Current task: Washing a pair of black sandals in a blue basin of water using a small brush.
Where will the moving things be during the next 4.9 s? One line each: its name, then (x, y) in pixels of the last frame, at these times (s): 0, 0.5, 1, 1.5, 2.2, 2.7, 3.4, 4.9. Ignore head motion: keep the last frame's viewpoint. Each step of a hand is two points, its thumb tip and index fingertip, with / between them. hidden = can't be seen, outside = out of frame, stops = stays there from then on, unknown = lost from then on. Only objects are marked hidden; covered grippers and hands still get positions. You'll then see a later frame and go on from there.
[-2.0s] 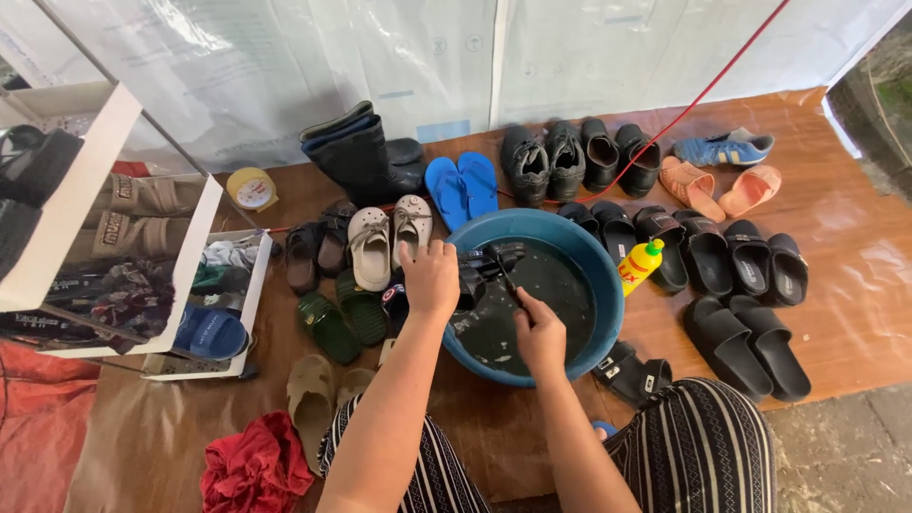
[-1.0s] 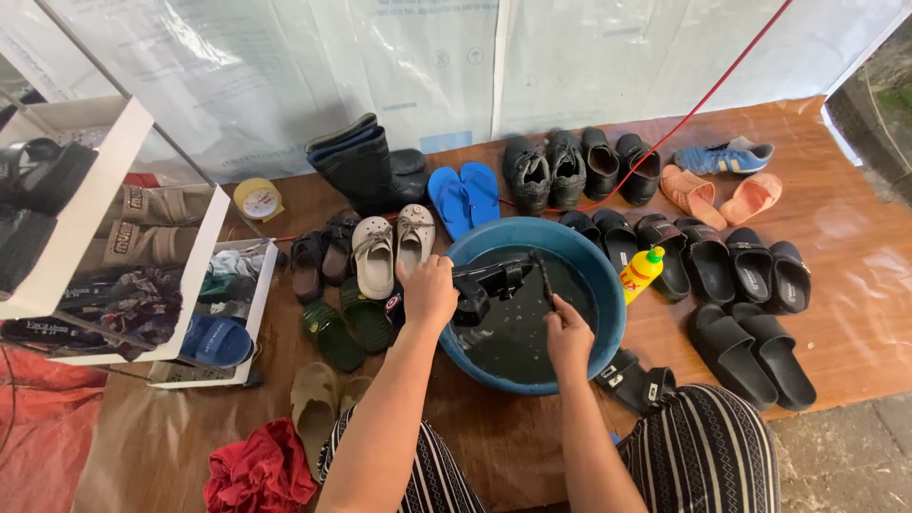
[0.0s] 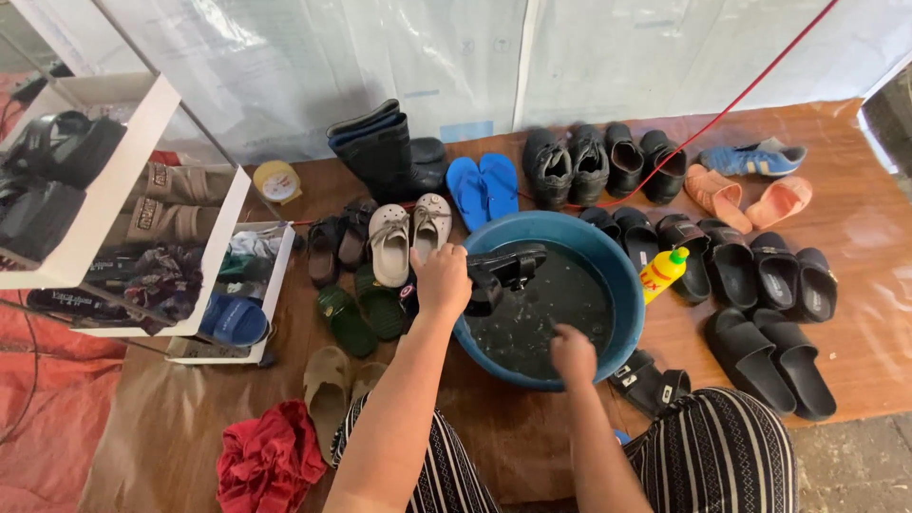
black buckled sandal: (497, 276) (504, 274) (505, 279) (516, 284) (545, 292) (530, 288) (525, 278) (510, 273)
small black toothbrush: (551, 326) (527, 287) (561, 276) (563, 250) (560, 250) (548, 264) (558, 266) (534, 266)
left hand: (461, 275)/(458, 260) (470, 276)/(465, 261) (470, 279)/(466, 264) (484, 289)/(481, 271) (526, 300)/(524, 260) (510, 290)/(509, 264) (500, 281)/(494, 260) (487, 276)/(482, 261)
right hand: (559, 341)/(555, 329) (537, 320)/(536, 297) (572, 312)/(571, 294) (549, 281)/(553, 278) (545, 289)/(545, 288) (563, 306)/(568, 273) (576, 309)/(577, 279) (563, 312)/(553, 283)

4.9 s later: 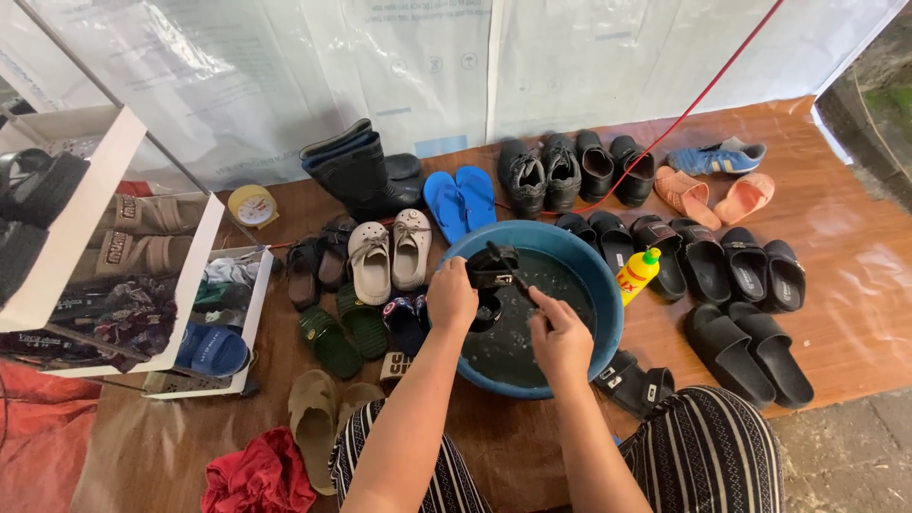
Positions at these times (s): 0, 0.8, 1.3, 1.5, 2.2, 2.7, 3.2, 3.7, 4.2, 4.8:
black buckled sandal: (490, 281) (493, 282) (491, 278) (492, 278) (490, 270) (471, 267) (482, 282) (484, 285) (489, 280) (497, 282)
small black toothbrush: (512, 272) (531, 270) (536, 277) (525, 266) (532, 281) (527, 278) (521, 275) (508, 272) (527, 265) (536, 246)
left hand: (468, 285)/(461, 271) (467, 279)/(464, 276) (465, 273)/(460, 268) (468, 272)/(462, 267) (471, 267)/(457, 265) (459, 270)/(440, 263) (460, 280)/(453, 268) (463, 278)/(457, 275) (465, 276)/(459, 273) (475, 286)/(465, 266)
right hand: (543, 317)/(531, 288) (553, 319)/(547, 292) (557, 320)/(547, 297) (549, 316)/(540, 290) (546, 323)/(538, 297) (525, 370)/(518, 368) (545, 315)/(535, 288) (537, 318)/(526, 292) (549, 310)/(544, 285) (534, 271)/(531, 277)

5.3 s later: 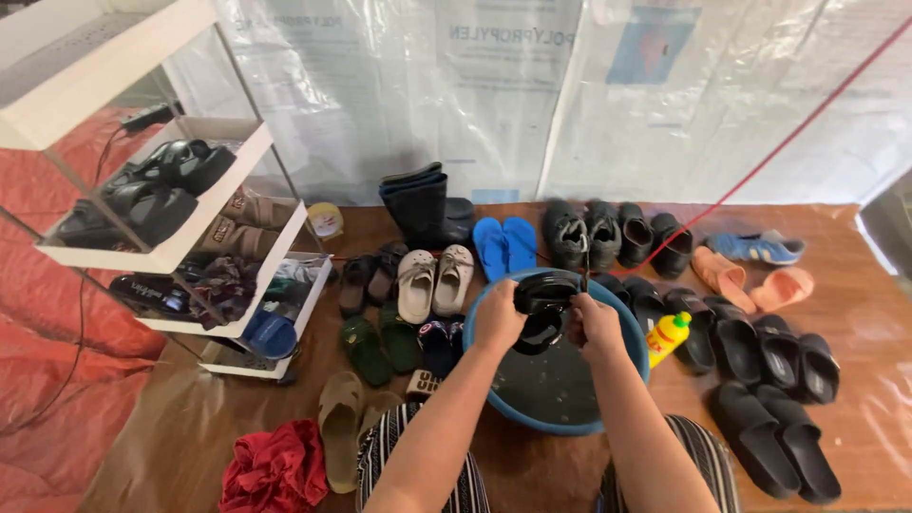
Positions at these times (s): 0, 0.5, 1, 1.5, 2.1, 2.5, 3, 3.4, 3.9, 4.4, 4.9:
black buckled sandal: (543, 306) (543, 308) (523, 305) (520, 294) (509, 295) (504, 295) (508, 294) (510, 294) (511, 292) (506, 297) (502, 302)
small black toothbrush: (584, 274) (580, 263) (546, 297) (539, 286) (550, 373) (531, 293) (533, 297) (539, 297) (550, 317) (549, 352) (522, 300)
left hand: (522, 308)/(515, 288) (538, 303)/(526, 289) (512, 289)/(513, 281) (508, 284)/(511, 268) (493, 282)/(497, 268) (492, 282)/(492, 273) (495, 282)/(495, 271) (497, 281)/(499, 267) (491, 277)/(496, 262) (493, 285)/(495, 269) (497, 282)/(492, 273)
right hand: (573, 296)/(574, 307) (570, 297)/(564, 306) (554, 316)/(554, 304) (545, 322)/(547, 305) (557, 392)/(558, 380) (549, 330)/(546, 307) (547, 335)/(544, 312) (552, 337)/(551, 313) (559, 350)/(557, 334) (556, 376)/(555, 361) (538, 333)/(535, 313)

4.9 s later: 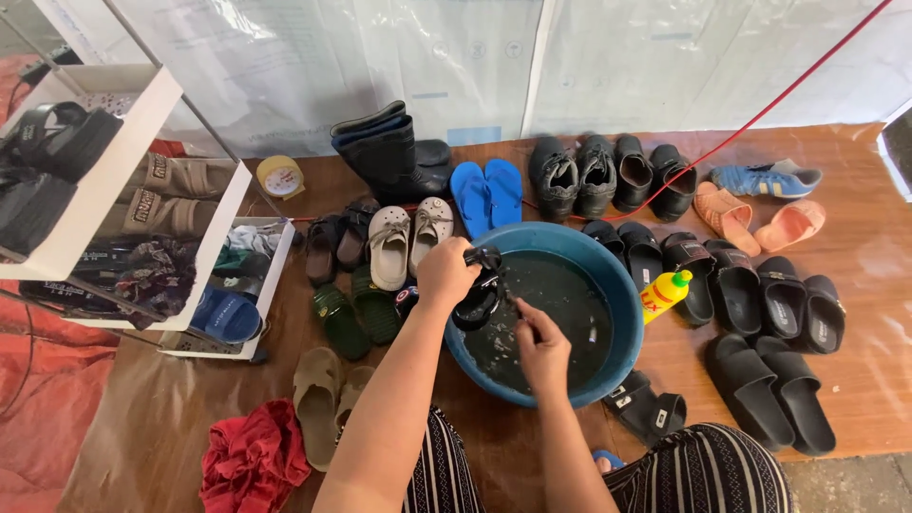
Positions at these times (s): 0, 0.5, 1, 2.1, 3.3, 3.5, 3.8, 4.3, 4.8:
black buckled sandal: (480, 289) (483, 295) (492, 302) (501, 299) (506, 293) (501, 301) stops
small black toothbrush: (503, 288) (514, 280) (512, 279) (524, 279) (527, 295) (538, 274) (515, 276) (530, 281) (539, 296)
left hand: (474, 266)/(469, 254) (478, 270)/(472, 257) (487, 272)/(482, 261) (494, 275)/(485, 265) (499, 270)/(492, 256) (499, 277)/(493, 262) (501, 275)/(492, 259) stops
right hand: (522, 327)/(518, 304) (532, 324)/(531, 302) (518, 325)/(521, 300) (524, 323)/(529, 297) (530, 327)/(531, 309) (535, 322)/(543, 298) (521, 324)/(527, 298) (531, 326)/(538, 301) (544, 333)/(545, 312)

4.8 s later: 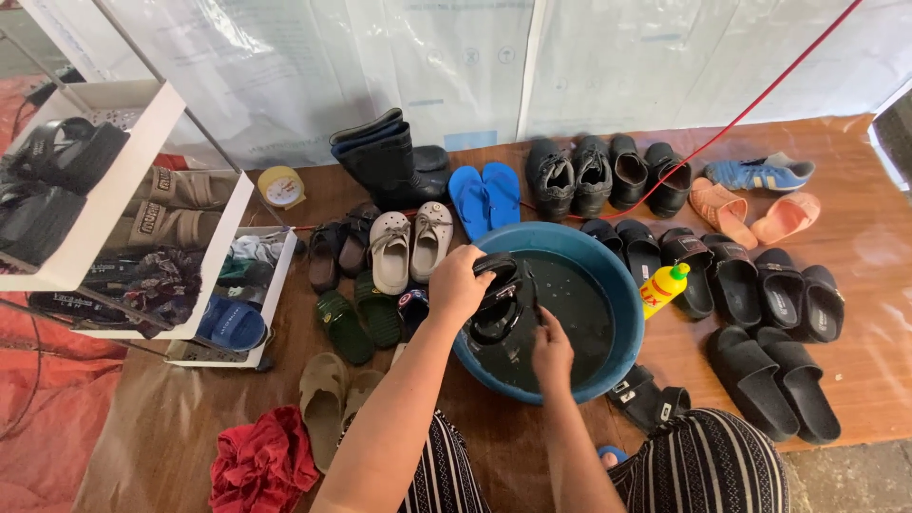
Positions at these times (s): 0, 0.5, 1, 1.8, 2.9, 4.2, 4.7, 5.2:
small black toothbrush: (534, 295) (534, 328) (502, 278) (507, 278) (506, 287) (529, 274) (542, 271) (505, 278)
left hand: (490, 273)/(481, 257) (482, 274)/(474, 263) (485, 274)/(475, 261) (487, 275)/(476, 260) (481, 267)/(471, 258) (490, 272)/(486, 256) (489, 299)/(496, 281) (479, 279)/(484, 267)
right hand: (540, 331)/(541, 311) (544, 350)/(542, 335) (510, 322)/(512, 299) (516, 322)/(517, 298) (520, 324)/(518, 303) (533, 314)/(528, 304) (517, 305)/(524, 311) (517, 324)/(518, 301)

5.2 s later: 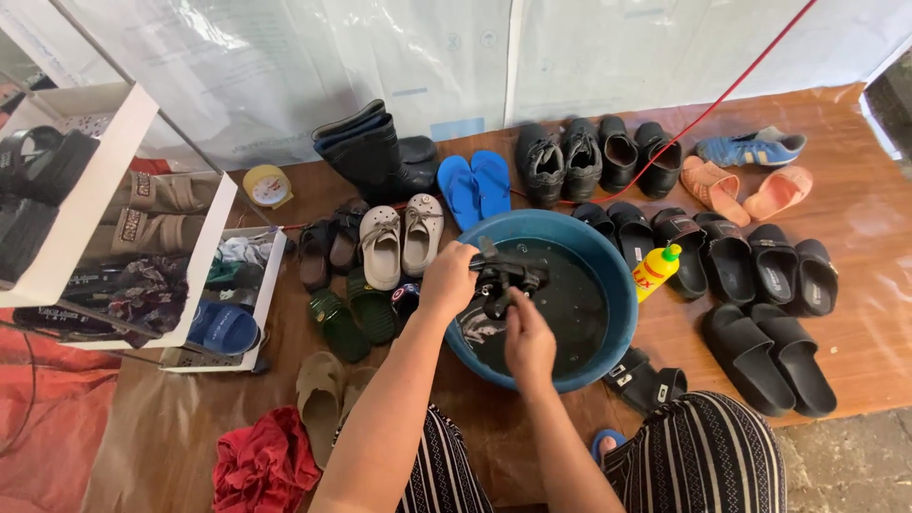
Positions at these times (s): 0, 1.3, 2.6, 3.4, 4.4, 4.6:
black buckled sandal: (503, 282) (478, 290) (488, 282) (488, 279) (492, 294) (493, 300)
small black toothbrush: (497, 268) (515, 321) (506, 278) (521, 279) (504, 278) (516, 269)
left hand: (471, 270)/(475, 258) (448, 267)/(451, 266) (455, 263)/(459, 259) (452, 264)/(456, 256) (462, 273)/(450, 259) (468, 279)/(460, 269)
right hand: (511, 314)/(512, 291) (528, 343)/(531, 330) (514, 318)/(512, 300) (531, 317)/(528, 302) (489, 319)/(498, 311) (500, 312)/(504, 306)

